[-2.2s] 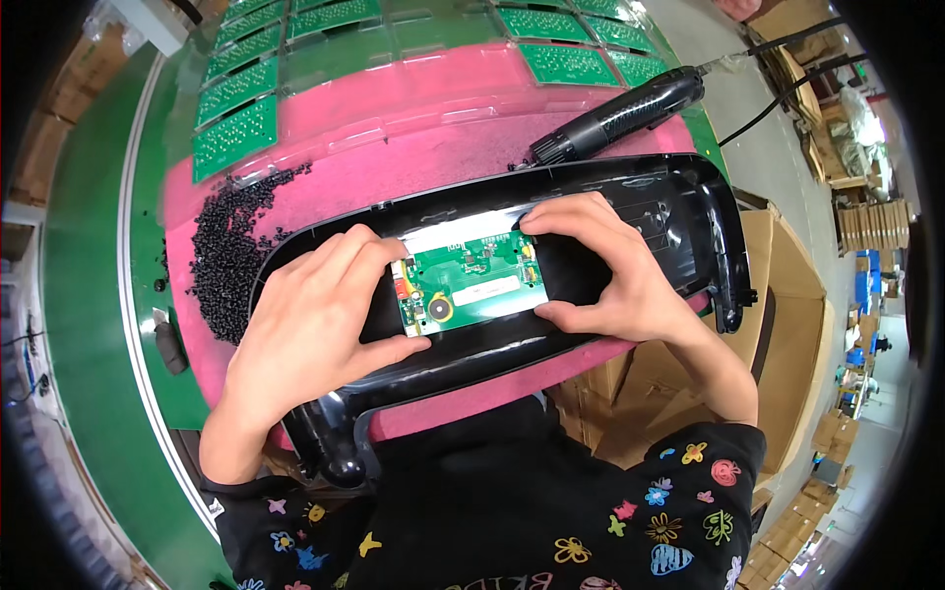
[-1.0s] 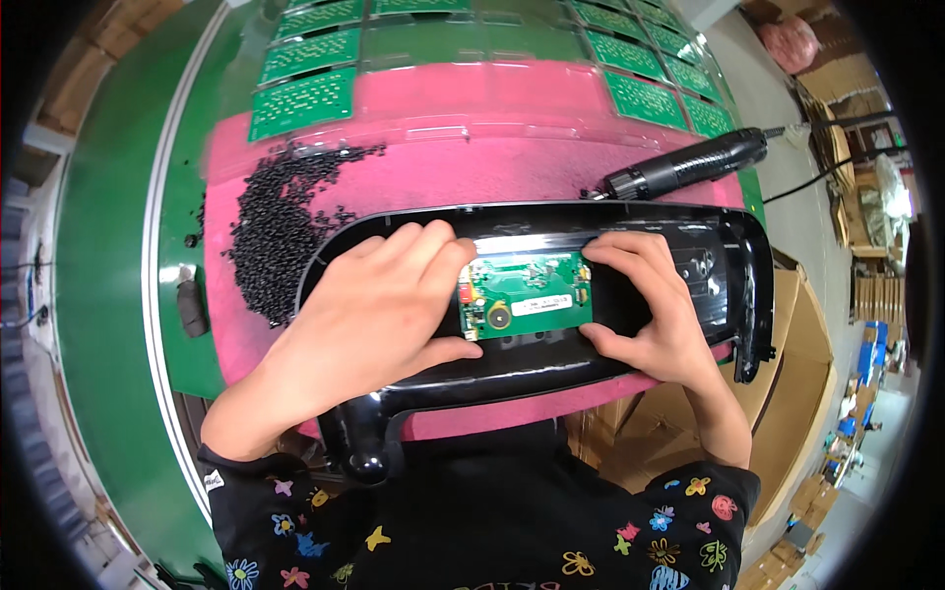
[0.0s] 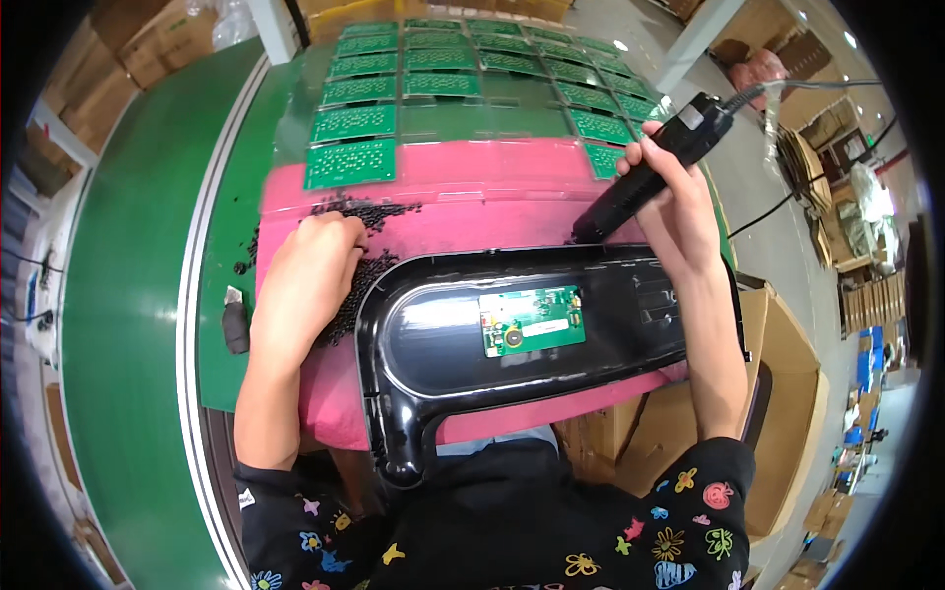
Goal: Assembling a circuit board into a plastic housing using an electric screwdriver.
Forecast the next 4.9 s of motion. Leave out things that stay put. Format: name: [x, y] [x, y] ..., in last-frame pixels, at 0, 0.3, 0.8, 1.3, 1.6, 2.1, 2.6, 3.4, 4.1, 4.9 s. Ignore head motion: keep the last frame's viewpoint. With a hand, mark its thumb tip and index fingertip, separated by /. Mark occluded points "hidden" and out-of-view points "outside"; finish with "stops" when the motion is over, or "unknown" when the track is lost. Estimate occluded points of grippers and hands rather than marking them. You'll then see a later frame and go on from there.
black electric screwdriver: [653, 168] [658, 227] [673, 271] [668, 278] [664, 284] [697, 282] [691, 269] [691, 293] [668, 300] [621, 239]
left hand: [357, 251]/[358, 241] [478, 274]/[487, 259] [501, 307]/[502, 292] [493, 316]/[494, 295] [484, 317]/[501, 289] [501, 323]/[503, 307] [490, 343]/[504, 330] [500, 312]/[506, 306] [498, 307]/[496, 299] [486, 292]/[476, 282]
right hand: [655, 142]/[641, 125] [726, 194]/[702, 156] [751, 266]/[738, 209] [723, 284]/[716, 215] [725, 314]/[712, 218] [755, 281]/[723, 226] [687, 257]/[672, 218] [813, 310]/[786, 241] [754, 310]/[720, 237] [559, 265]/[555, 225]

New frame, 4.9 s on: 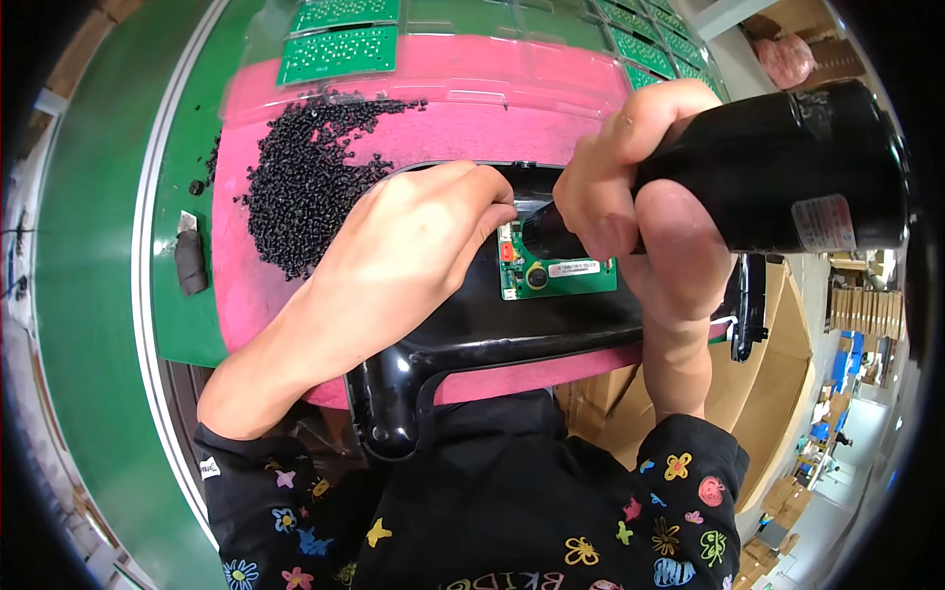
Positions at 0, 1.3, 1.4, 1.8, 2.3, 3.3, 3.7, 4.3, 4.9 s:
black electric screwdriver: [716, 180] [720, 265] [712, 259] [714, 314] [717, 291] [708, 320] [749, 306] [748, 289] [752, 277]
left hand: [506, 219]/[493, 205] [499, 285]/[515, 234] [483, 272]/[502, 218] [454, 264]/[466, 244] [489, 267]/[485, 240] [525, 289]/[517, 267] [517, 264]/[525, 246] [516, 279]/[497, 267] [511, 274]/[511, 264]
right hand: [664, 200]/[637, 139] [839, 307]/[798, 219] [798, 278]/[739, 196] [670, 439]/[668, 307] [667, 430]/[641, 285] [831, 418]/[853, 317] [836, 408]/[857, 281] [827, 400]/[835, 254] [825, 394]/[823, 255]

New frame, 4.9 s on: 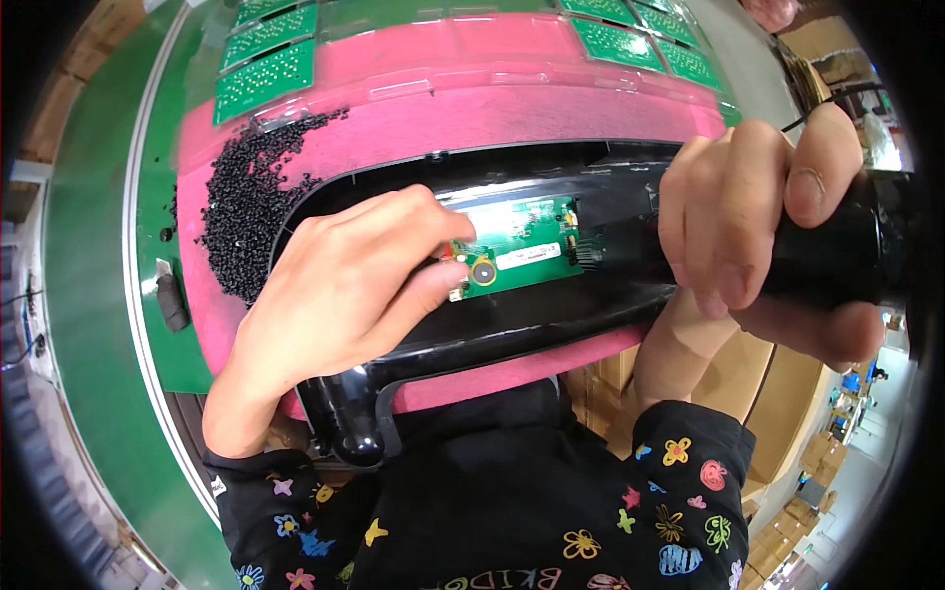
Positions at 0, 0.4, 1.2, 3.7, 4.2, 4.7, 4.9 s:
black plastic housing: [529, 258] [529, 258] [529, 258] hidden [100, 456] stops
green circuit board: [512, 248] [512, 248] [506, 250] hidden [106, 465] stops
black electric screwdriver: [746, 236] [748, 234] [782, 215] [677, 104] stops
black plastic housing: hidden hidden hidden [826, 380] [664, 253] [616, 247] [588, 251]
left hand: [445, 274]/[446, 262] [409, 266]/[431, 257] [379, 200]/[388, 148] unknown
right hand: [831, 411]/[820, 207] [806, 420]/[791, 227] [889, 280]/[816, 146] [821, 401]/[824, 386] [712, 356]/[710, 347] [626, 50]/[617, 4] [485, 19]/outside

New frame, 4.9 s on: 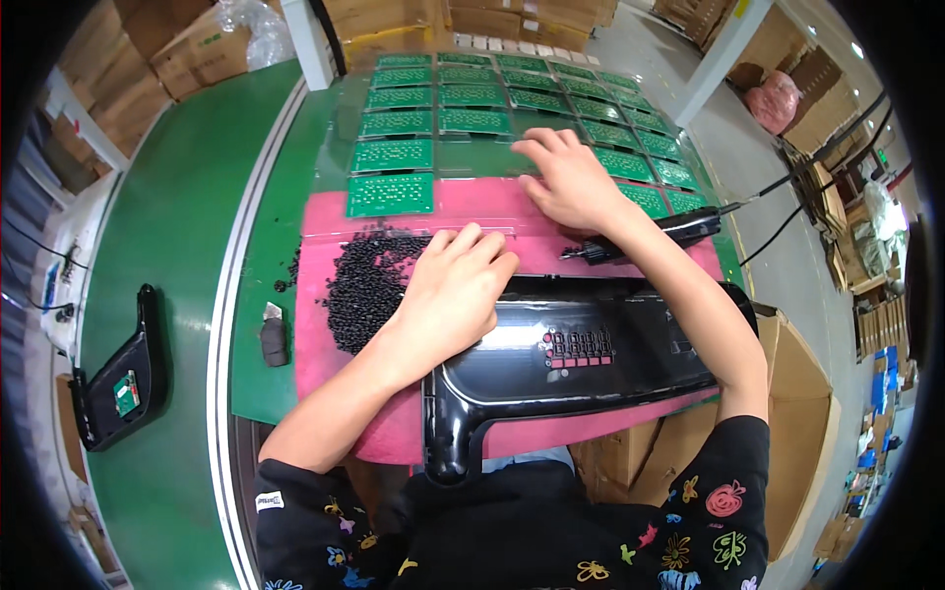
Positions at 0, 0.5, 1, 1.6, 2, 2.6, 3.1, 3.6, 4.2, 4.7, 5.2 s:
black electric screwdriver: [653, 236] [653, 236] [653, 236] [653, 236] [653, 236] [653, 236] [653, 236] [653, 236] [653, 236] [609, 173] [599, 211]
black plastic housing: [588, 342] [580, 342] [575, 347] [575, 347] [575, 347] [575, 347] [575, 347] [575, 347] [558, 337] [558, 332] [552, 323]
green circuit board: [540, 102] [470, 101] [578, 255] [572, 364] [561, 351] [554, 336] [553, 331] [549, 335] [545, 325] [544, 323] [543, 312]
left hand: [478, 284]/[508, 262] [501, 286]/[502, 269] [495, 275]/[528, 203] [509, 384]/[530, 322] [504, 390]/[515, 329] [499, 374]/[508, 312] [498, 371]/[513, 306] [500, 371]/[511, 305] [527, 342]/[499, 295] [522, 331]/[501, 288] [506, 303]/[498, 284]
right hand: [531, 177]/[523, 145] [525, 147]/[500, 110] [625, 243]/[610, 204] [618, 406]/[635, 338] [605, 384]/[609, 325] [601, 369]/[601, 310] unknown

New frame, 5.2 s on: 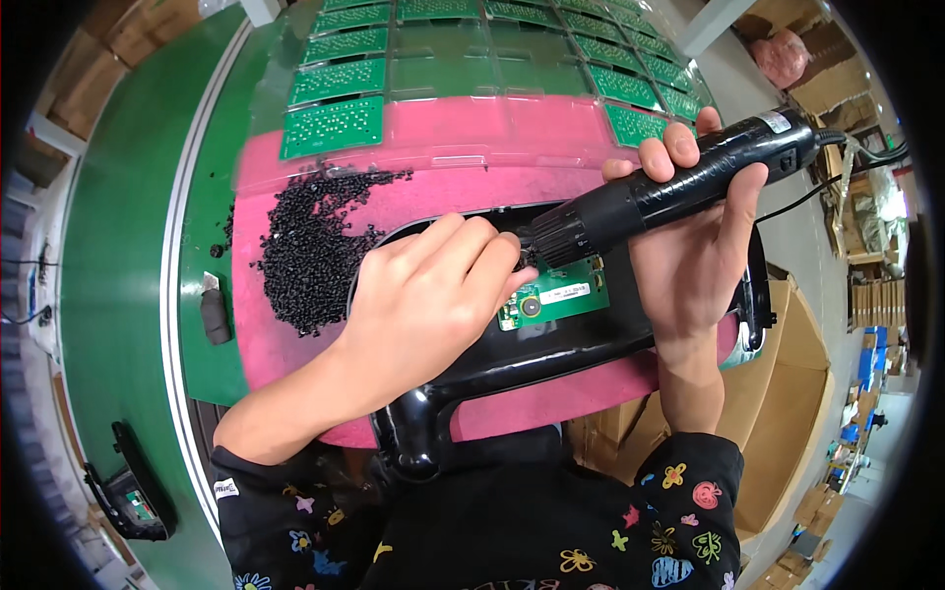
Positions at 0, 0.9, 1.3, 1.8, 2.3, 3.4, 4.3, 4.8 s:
black electric screwdriver: [667, 186] [706, 217] [708, 230] [709, 258] [745, 236] [735, 242] [701, 313] [706, 295]
left hand: [506, 274]/[497, 253] [518, 288]/[519, 278] [511, 292]/[518, 274] [514, 291]/[519, 277] [517, 300]/[518, 290] [508, 301]/[514, 294] [506, 311]/[513, 304] [495, 280]/[497, 267]
right hand: [768, 170]/[700, 103] [814, 210]/[758, 128] [825, 240]/[769, 138] [832, 313]/[792, 162] [820, 251]/[755, 160] [804, 258]/[729, 152] [791, 415]/[798, 274] [788, 391]/[784, 252]

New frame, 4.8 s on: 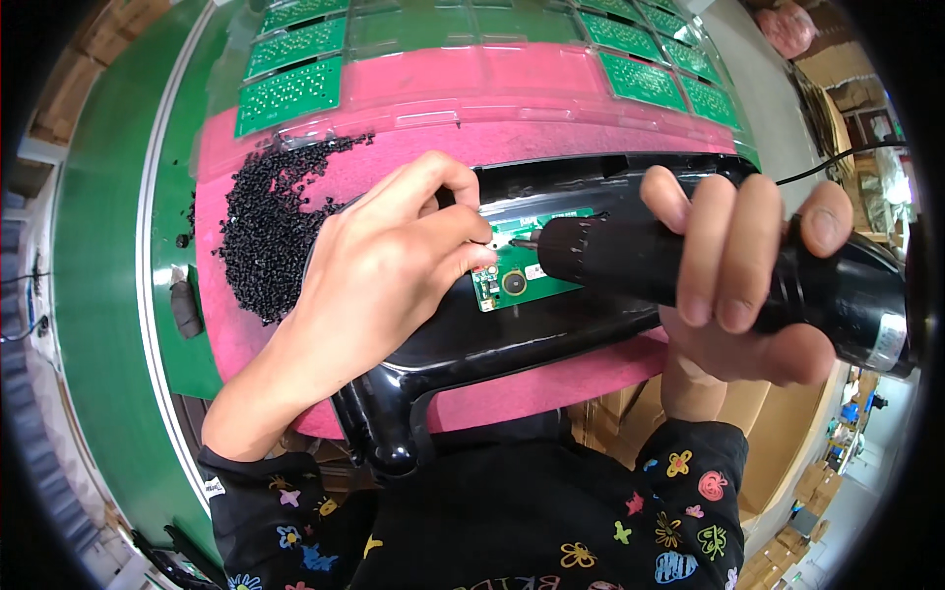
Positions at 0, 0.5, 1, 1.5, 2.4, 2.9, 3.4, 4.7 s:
black electric screwdriver: [723, 277] [679, 250] [654, 174] [675, 220] [675, 224] [713, 250] [691, 263] [664, 311]
left hand: [470, 253]/[471, 238] [453, 192]/[443, 184] [462, 194]/[450, 187] [469, 210]/[459, 208] [479, 240]/[463, 224] [492, 280]/[486, 253] [472, 204]/[475, 201] [483, 237]/[471, 221]
right hand: [820, 423]/[834, 237] [716, 317]/[682, 158] [625, 189]/[579, 69] [723, 219]/[688, 99] [770, 219]/[703, 104] [866, 258]/[819, 153] [797, 298]/[702, 144] [745, 432]/[704, 234]

